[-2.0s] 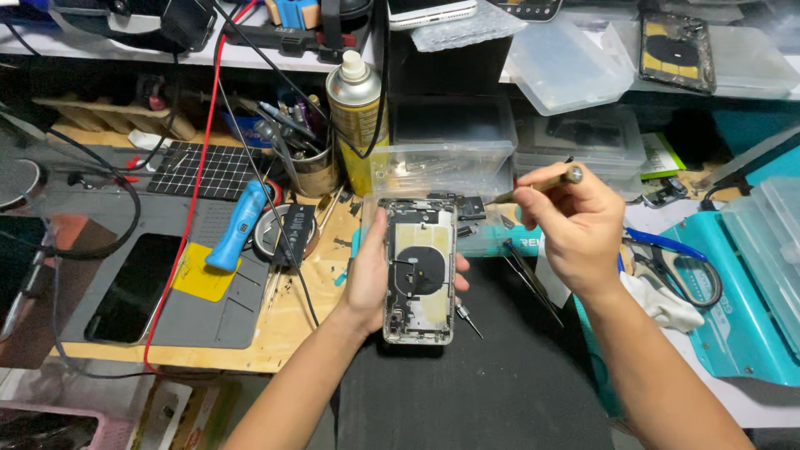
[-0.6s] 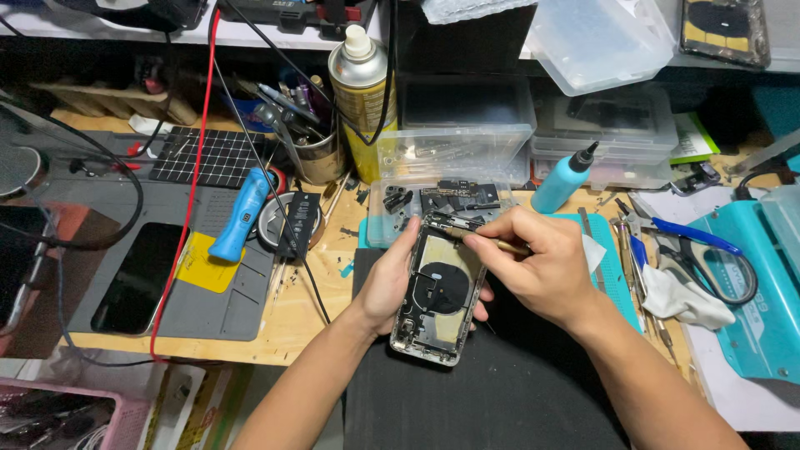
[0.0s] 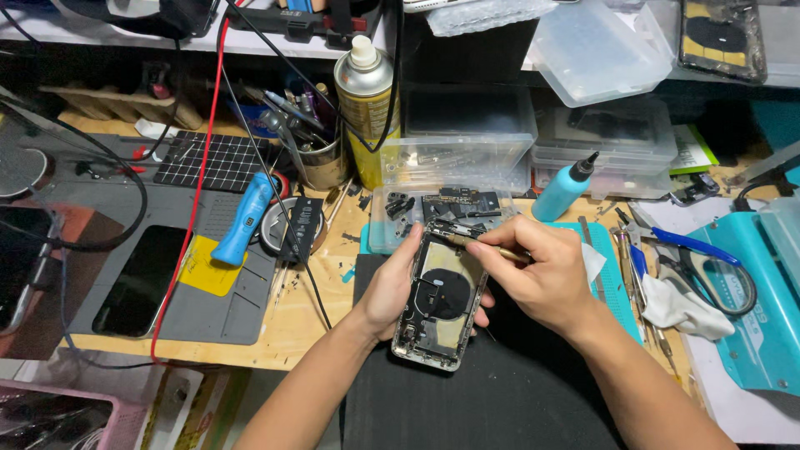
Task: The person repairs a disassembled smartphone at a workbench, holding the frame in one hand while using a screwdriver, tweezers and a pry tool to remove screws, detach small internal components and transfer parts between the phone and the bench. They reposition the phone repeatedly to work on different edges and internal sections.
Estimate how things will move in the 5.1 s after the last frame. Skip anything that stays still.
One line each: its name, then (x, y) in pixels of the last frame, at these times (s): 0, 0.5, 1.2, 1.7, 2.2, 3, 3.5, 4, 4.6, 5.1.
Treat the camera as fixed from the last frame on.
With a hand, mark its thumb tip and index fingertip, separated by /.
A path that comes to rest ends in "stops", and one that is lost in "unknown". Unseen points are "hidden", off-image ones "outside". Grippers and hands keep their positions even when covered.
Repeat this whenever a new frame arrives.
disassembled smartphone frame: (440, 299) (442, 300) (441, 298) (441, 290) (440, 291) (438, 289) (430, 287) (426, 287) (427, 287) (414, 279)
brass-colored precision screwdriver: (485, 246) (484, 249) (482, 247) (480, 243) (479, 239) (481, 239) (465, 234) (465, 230) (474, 232) (513, 211)
left hand: (415, 223)/(485, 257) (416, 227)/(487, 261) (414, 230)/(482, 268) (406, 224)/(479, 254) (412, 224)/(482, 257) (408, 224)/(477, 249) (398, 220)/(457, 240) (394, 217)/(460, 240) (394, 219)/(462, 243) (362, 215)/(438, 231)
right hand: (478, 247)/(487, 245) (471, 255)/(477, 246) (468, 249)/(464, 249) (462, 249)/(458, 238) (473, 241)/(472, 233) (475, 235)/(474, 235) (473, 229)/(458, 236) (466, 225)/(458, 226) (480, 229)/(470, 226) (518, 213)/(518, 211)

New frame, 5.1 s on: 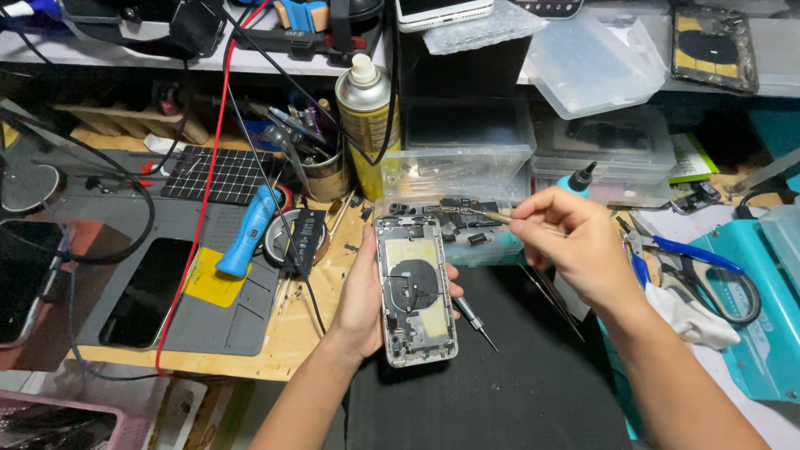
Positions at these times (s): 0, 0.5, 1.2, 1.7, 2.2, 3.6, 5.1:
disassembled smartphone frame: (415, 290) (406, 295) (413, 291) (444, 264) (475, 317) (439, 243) (425, 235)
brass-colored precision screwdriver: (512, 222) (528, 196) (504, 203) (517, 210) (506, 224) (477, 276) (453, 246)
left hand: (364, 228)/(439, 242) (352, 229)/(423, 224) (375, 230)/(441, 246) (426, 296)/(400, 203) (458, 264)/(511, 316) (381, 240)/(458, 236) (384, 229)/(430, 217)
right hand: (518, 224)/(518, 222) (523, 197)/(512, 194) (496, 209)/(495, 206) (484, 234)/(525, 237) (488, 254)/(534, 244) (470, 298)/(483, 232) (440, 270)/(444, 213)

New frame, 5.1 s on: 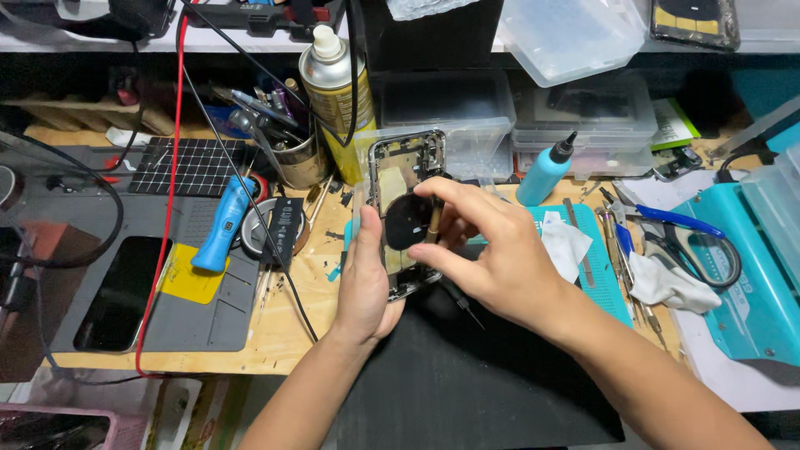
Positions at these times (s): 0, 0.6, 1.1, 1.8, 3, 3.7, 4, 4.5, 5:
disassembled smartphone frame: (406, 215) (403, 213) (400, 211) (401, 207) (396, 207) (372, 209) stops
brass-colored precision screwdriver: (434, 225) (434, 221) (432, 218) (431, 214) (432, 220) (467, 200) (442, 229) (445, 227) (452, 222)
left hand: (363, 211)/(410, 196) (360, 210)/(404, 189) (356, 207)/(396, 180) (356, 204)/(402, 179) (350, 203)/(406, 183) (319, 200)/(400, 184) (313, 201)/(397, 188) (316, 199)/(399, 184) (316, 197)/(399, 180)
right hand: (422, 251)/(422, 192) (424, 240)/(419, 183) (422, 240)/(413, 177) (422, 241)/(413, 169) (424, 251)/(420, 165) (453, 226)/(452, 179) (428, 255)/(430, 225) (430, 254)/(434, 224) (437, 246)/(440, 217)

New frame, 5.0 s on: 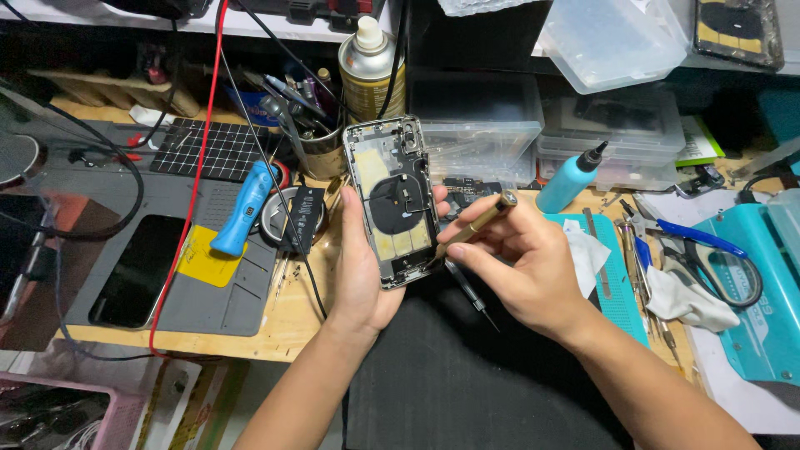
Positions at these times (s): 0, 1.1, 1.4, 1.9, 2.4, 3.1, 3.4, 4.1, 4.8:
disassembled smartphone frame: (392, 201) (430, 194) (451, 206) (459, 211) (445, 214) (432, 208) stops
brass-colored precision screwdriver: (475, 224) (528, 242) (492, 256) (483, 251) (452, 235) (454, 221) (465, 214) (463, 216) (457, 222)
left hand: (339, 189)/(422, 178) (374, 179)/(466, 177) (393, 195)/(473, 194) (410, 205)/(469, 202) (405, 201)/(450, 203) (392, 192)/(434, 184) (395, 191)/(436, 183) (390, 185)/(438, 174) (387, 187)/(426, 175)
right hand: (458, 247)/(463, 218) (514, 256)/(516, 231) (480, 279)/(502, 211) (472, 271)/(484, 204) (438, 256)/(440, 205) (443, 243)/(439, 186) (448, 240)/(450, 182) (453, 243)/(452, 172) (446, 254)/(443, 177)

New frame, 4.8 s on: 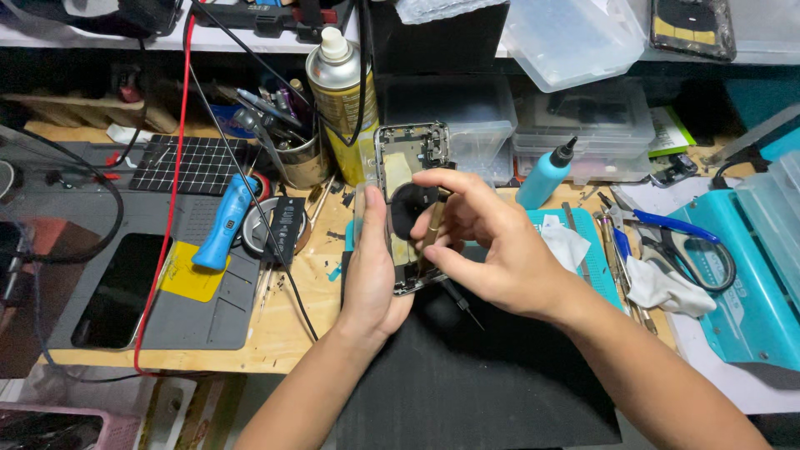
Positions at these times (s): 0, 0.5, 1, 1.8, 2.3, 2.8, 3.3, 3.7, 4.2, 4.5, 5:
disassembled smartphone frame: (412, 207) (412, 208) (409, 206) (405, 206) (398, 205) (399, 206) (393, 207) (357, 215) (369, 213) (375, 220) (381, 221)
brass-colored precision screwdriver: (434, 224) (430, 225) (428, 226) (432, 224) (435, 231) (432, 241) (454, 222) (478, 162) (510, 178) (517, 187) (513, 196)
left hand: (365, 192)/(404, 178) (371, 192)/(412, 182) (365, 193)/(406, 179) (360, 191)/(424, 186) (350, 188)/(419, 182) (352, 191)/(412, 183) (344, 193)/(413, 184) (299, 204)/(384, 185) (304, 205)/(399, 186) (309, 213)/(401, 186) (312, 207)/(415, 198)
right hand: (425, 255)/(418, 180) (423, 255)/(415, 176) (420, 256)/(416, 172) (424, 258)/(422, 169) (426, 262)/(429, 174) (423, 269)/(423, 187) (440, 251)/(452, 165) (470, 181)/(475, 174) (483, 192)/(486, 181) (496, 208)/(496, 189) (495, 211)/(490, 192)

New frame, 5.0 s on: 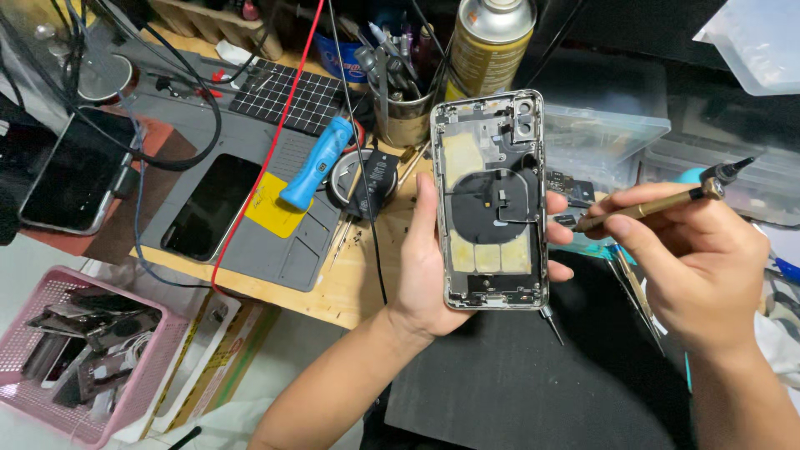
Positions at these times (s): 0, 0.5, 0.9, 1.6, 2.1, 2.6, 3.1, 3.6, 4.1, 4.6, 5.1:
disassembled smartphone frame: (490, 201) (463, 195) (431, 194) (429, 194) (433, 191) (433, 189) (433, 186) (436, 178) (426, 184) (418, 183) (431, 184)
brass-colored precision screwdriver: (648, 207) (607, 290) (542, 311) (541, 306) (544, 292) (547, 290) (555, 284) (555, 311) (566, 329) (552, 295) (551, 278)
left hand: (418, 169)/(538, 185) (398, 184)/(504, 171) (371, 205)/(466, 165) (376, 209)/(456, 166) (389, 204)/(458, 168) (388, 201)/(451, 161) (383, 202)/(457, 156) (359, 201)/(495, 157) (362, 230)/(473, 165) (372, 217)/(442, 153) (386, 199)/(455, 158)
right hand: (618, 219)/(619, 197) (580, 297)/(669, 235) (523, 328)/(589, 287) (518, 320)/(573, 277) (510, 302)/(576, 268) (516, 302)/(575, 262) (521, 296)/(591, 249) (536, 321)/(619, 292) (533, 329)/(621, 308) (518, 304)/(597, 274) (517, 291)/(577, 237)

